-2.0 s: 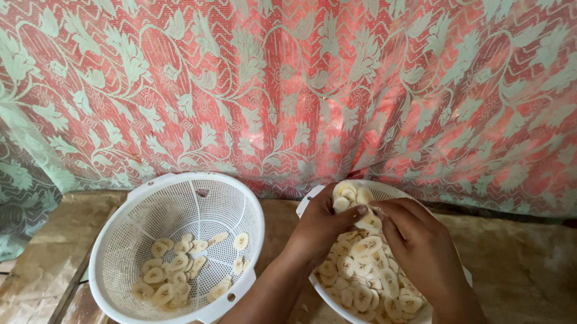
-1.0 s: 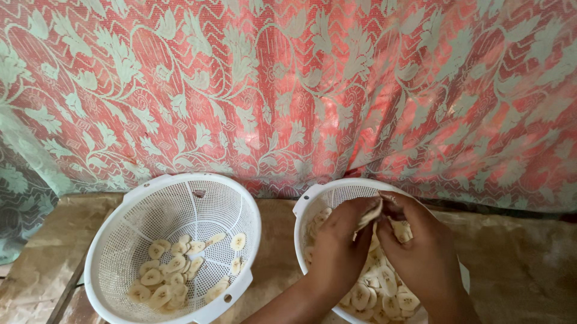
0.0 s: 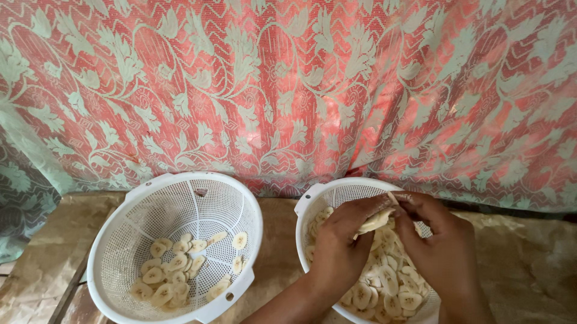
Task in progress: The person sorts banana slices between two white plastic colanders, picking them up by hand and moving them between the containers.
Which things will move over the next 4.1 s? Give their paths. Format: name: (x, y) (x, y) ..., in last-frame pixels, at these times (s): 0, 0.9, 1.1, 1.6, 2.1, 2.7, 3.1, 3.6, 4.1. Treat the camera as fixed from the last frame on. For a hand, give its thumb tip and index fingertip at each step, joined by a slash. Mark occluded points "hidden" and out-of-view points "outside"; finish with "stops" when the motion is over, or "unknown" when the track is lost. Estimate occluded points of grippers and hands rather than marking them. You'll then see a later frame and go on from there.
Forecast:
bunch of banana slices: (376, 219) (371, 212) (364, 206) (359, 204) (362, 212) (344, 194) stops
left hand: (372, 227)/(385, 200) (375, 222)/(378, 198) (370, 216)/(371, 196) (358, 198)/(361, 194) (368, 209)/(366, 199) (348, 209)/(348, 182) (345, 215)/(348, 181) (356, 215)/(354, 180) (357, 217)/(358, 181)
right hand: (398, 214)/(403, 194) (390, 211)/(398, 197) (388, 212)/(394, 196) (396, 208)/(403, 198) (394, 213)/(397, 191) (431, 207)/(444, 195) (382, 236)/(373, 213) (427, 215)/(438, 191) (378, 229)/(376, 209)

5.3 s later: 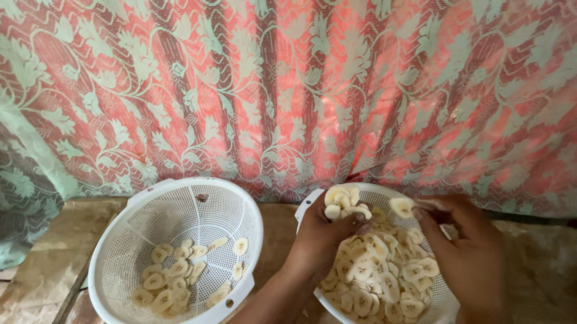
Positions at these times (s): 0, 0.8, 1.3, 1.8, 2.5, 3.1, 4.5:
bunch of banana slices: (344, 202) (347, 208) (338, 194) (368, 225) (365, 209) (372, 214) (355, 208)
left hand: (360, 217)/(359, 194) (366, 225)/(364, 197) (332, 193)/(352, 180) (359, 237)/(387, 213) (362, 236)/(377, 198) (372, 229)/(385, 210) (374, 226)/(379, 203)
right hand: (419, 215)/(425, 203) (379, 233)/(374, 216) (367, 276)/(357, 266) (373, 242)/(369, 218) (383, 246)/(381, 221) (391, 244)/(386, 219) (393, 228)/(392, 207)

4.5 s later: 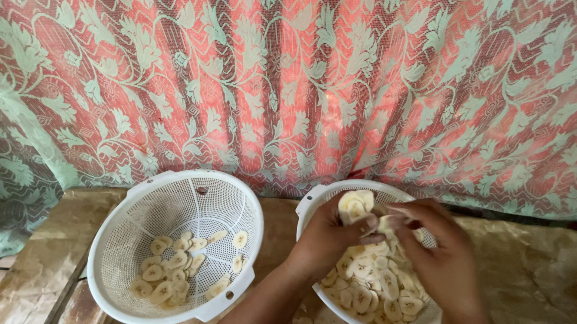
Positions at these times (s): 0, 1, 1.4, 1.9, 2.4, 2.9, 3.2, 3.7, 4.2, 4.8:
bunch of banana slices: (356, 206) (357, 205) (361, 211) (352, 204) (343, 199) (355, 204) (370, 218) (374, 230) (361, 206) (365, 208)
left hand: (375, 224)/(380, 201) (360, 226)/(372, 194) (362, 224)/(375, 196) (371, 227)/(370, 195) (356, 211)/(357, 189) (355, 222)/(366, 190) (365, 240)/(385, 212) (365, 234)/(383, 225) (351, 210)/(369, 205) (348, 199)/(375, 203)
right hand: (394, 226)/(393, 205) (373, 240)/(367, 216) (405, 215)/(408, 199) (403, 220)/(405, 200) (385, 240)/(374, 217) (416, 229)/(419, 212) (376, 236)/(378, 203) (384, 234)/(387, 220) (374, 234)/(368, 212) (373, 239)/(370, 215)

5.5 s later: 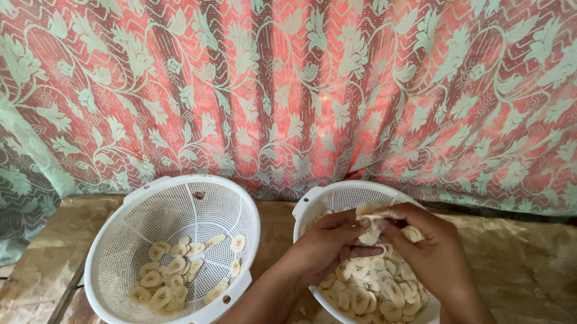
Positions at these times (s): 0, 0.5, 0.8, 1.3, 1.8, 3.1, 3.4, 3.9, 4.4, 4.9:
bunch of banana slices: hidden hidden hidden hidden hidden hidden (190, 266) (187, 257) (336, 220) (348, 218)
left hand: (364, 225)/(378, 218) (368, 226)/(385, 214) (369, 227)/(388, 217) (366, 222)/(366, 206) (333, 195)/(350, 183) (198, 316)/(191, 257) (188, 311)/(198, 283) (186, 267)/(195, 240) (333, 216)/(340, 207) (335, 202)/(352, 198)
right hand: (383, 228)/(381, 211) (396, 222)/(395, 211) (422, 211)/(424, 198) (409, 218)/(409, 199) (395, 238)/(393, 218) (403, 238)/(400, 226) (365, 265)/(360, 249) (375, 260)/(367, 248) (368, 239)/(367, 210) (384, 219)/(378, 205)

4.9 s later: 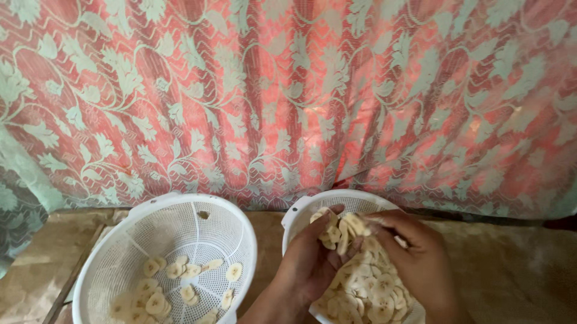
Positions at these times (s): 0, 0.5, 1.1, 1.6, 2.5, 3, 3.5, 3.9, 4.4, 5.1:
bunch of banana slices: (341, 229) (338, 227) (343, 229) (345, 232) (351, 232) (331, 211) (345, 243) (345, 228) (330, 224) (323, 218)
left hand: (328, 214)/(344, 210) (335, 218)/(347, 205) (347, 230)/(356, 213) (349, 228)/(360, 215) (358, 242)/(366, 222) (331, 228)/(338, 194) (344, 242)/(355, 222) (343, 231)/(355, 211) (339, 218)/(344, 206) (341, 220)/(347, 214)
right hand: (375, 230)/(369, 217) (365, 239)/(359, 220) (366, 240)/(366, 211) (368, 244)/(369, 222) (378, 234)/(383, 214) (402, 215)/(404, 200) (343, 233)/(328, 220) (362, 214)/(356, 197) (376, 216)/(372, 202) (386, 211)/(389, 199)

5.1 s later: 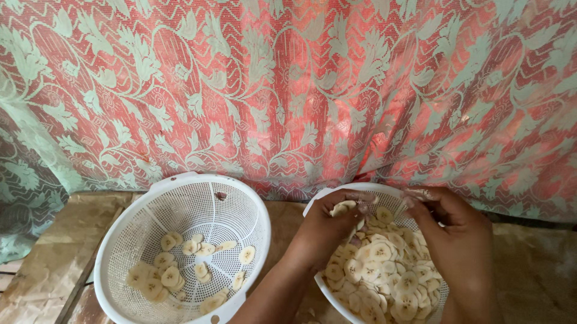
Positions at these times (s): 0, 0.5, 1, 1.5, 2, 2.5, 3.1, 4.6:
bunch of banana slices: (343, 210) (346, 206) (347, 204) (355, 212) (356, 212) (354, 211) (360, 232) (342, 203)
left hand: (363, 212)/(369, 206) (336, 193)/(354, 187) (343, 214)/(353, 184) (352, 221)/(365, 186) (360, 221)/(364, 182) (361, 212)/(366, 183) (368, 239)/(380, 210) (340, 213)/(357, 181)
right hand: (412, 204)/(415, 192) (346, 308)/(334, 294) (345, 280)/(339, 266) (402, 209)/(399, 195) (383, 220)/(389, 199) (413, 203)/(421, 185) (363, 237)/(351, 215) (371, 235)/(368, 211)

